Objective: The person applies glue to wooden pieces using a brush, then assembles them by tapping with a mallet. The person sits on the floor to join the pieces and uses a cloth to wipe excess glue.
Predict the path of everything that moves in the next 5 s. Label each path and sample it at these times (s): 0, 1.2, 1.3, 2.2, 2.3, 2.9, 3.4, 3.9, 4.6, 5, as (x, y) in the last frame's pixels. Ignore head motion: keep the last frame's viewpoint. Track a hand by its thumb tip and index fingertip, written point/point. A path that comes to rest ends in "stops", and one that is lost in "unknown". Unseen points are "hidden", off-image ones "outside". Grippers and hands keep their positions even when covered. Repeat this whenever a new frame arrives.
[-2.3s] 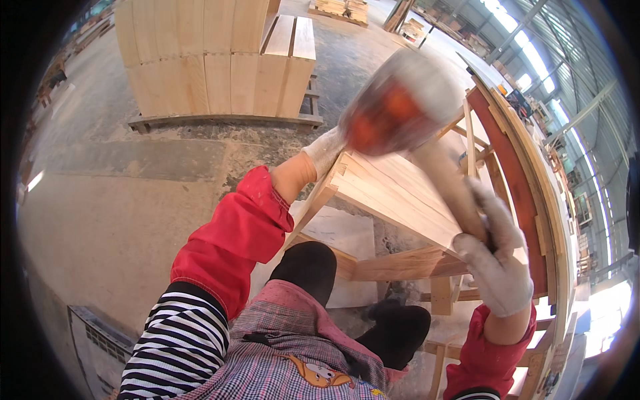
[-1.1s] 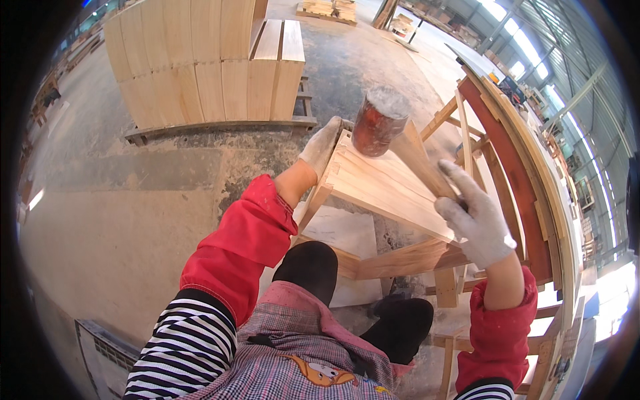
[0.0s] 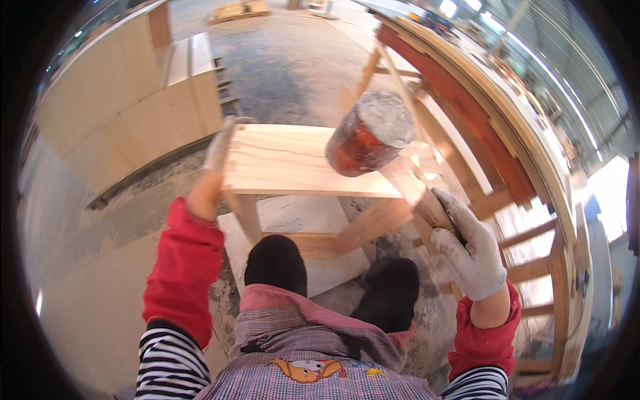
red-headed mallet with wooden handle: (385, 155) (521, 140) (570, 135) (511, 168) (461, 196) (487, 193) (476, 187) (473, 211) (398, 215) (384, 223)
light wooden drawer frame: (305, 175) (334, 178) (336, 178) (337, 182) (337, 182) (334, 181) (333, 182) (336, 186) (337, 183) (342, 183)
left hand: (231, 120)/(251, 127) (336, 180)/(367, 145) (334, 181)/(369, 144) (345, 184)/(377, 148) (346, 184)/(377, 148) (345, 186)/(373, 147) (348, 191)/(375, 151) (348, 193)/(376, 154) (361, 206)/(383, 155) unknown
right hand: (438, 235)/(440, 197) (530, 218)/(537, 191) (536, 213)/(540, 187) (503, 251)/(511, 224) (483, 259)/(489, 232) (512, 254)/(522, 223) (501, 252)/(509, 226) (482, 278)/(483, 257) (396, 231)/(387, 235) (388, 238)/(380, 242)

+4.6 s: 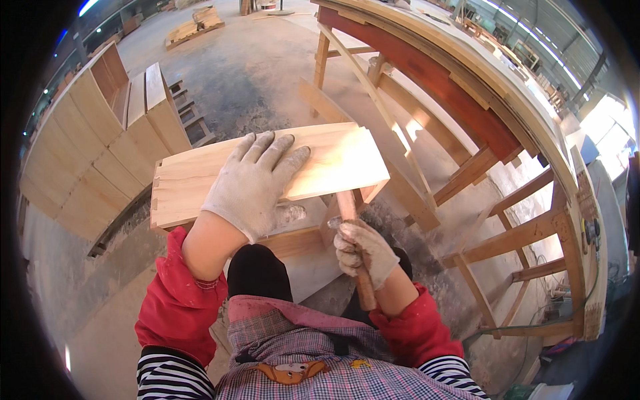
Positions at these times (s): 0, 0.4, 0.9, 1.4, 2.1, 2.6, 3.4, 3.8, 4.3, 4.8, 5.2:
red-headed mallet with wooden handle: (348, 208) (341, 218) (342, 223) (349, 216) (434, 155) (432, 150) (418, 152) (418, 145) (425, 135) (419, 126) (415, 120)
light wooden drawer frame: (288, 185) (293, 184) (300, 184) (298, 179) (299, 180) (302, 177) (295, 179) (247, 177) (274, 162) stops
right hand: (349, 227)/(341, 232) (349, 234)/(339, 239) (349, 242)/(339, 245) (360, 246)/(349, 252) (474, 215)/(477, 179) (476, 213)/(479, 173) (446, 216)/(453, 185) (446, 211)/(452, 177) (446, 198)/(453, 173) (437, 182)/(448, 148) (442, 180)/(446, 162)

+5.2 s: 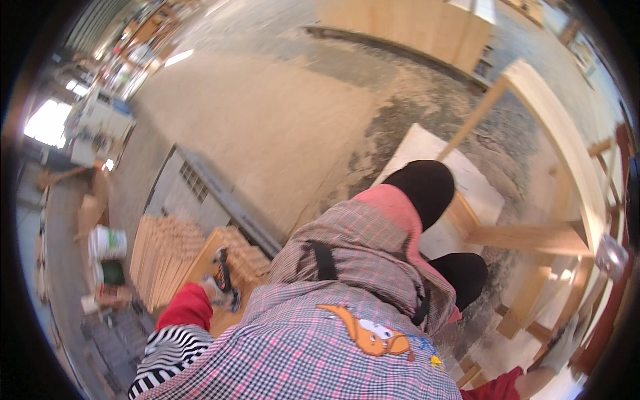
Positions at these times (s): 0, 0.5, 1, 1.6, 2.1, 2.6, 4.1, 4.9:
red-headed mallet with wooden handle: (607, 268) (601, 273) (595, 275) (595, 273) (592, 275) (572, 289) (565, 243) (614, 285)
light wooden drawer frame: (555, 160) (555, 160) (555, 160) (555, 160) (555, 160) (555, 160) (546, 165) (548, 171)
crumpled blue-grey patterned cloth: (222, 296) (175, 267) (503, 56) (519, 57) (596, 222) (610, 191) (583, 200) (585, 203)
left hand: (231, 299)/(222, 290) (194, 253)/(195, 245) (491, 54)/(502, 30) (527, 60)/(527, 45) (601, 225)/(609, 200) (619, 185)/(611, 168) (588, 198)/(597, 166) (590, 201)/(599, 171)
right hand: (576, 315)/(582, 313) (572, 315)/(584, 307) (564, 319)/(577, 310) (562, 310)/(573, 304) (559, 303)/(570, 298) (534, 318)/(546, 305) (555, 248)/(549, 256) (582, 338)/(601, 324)

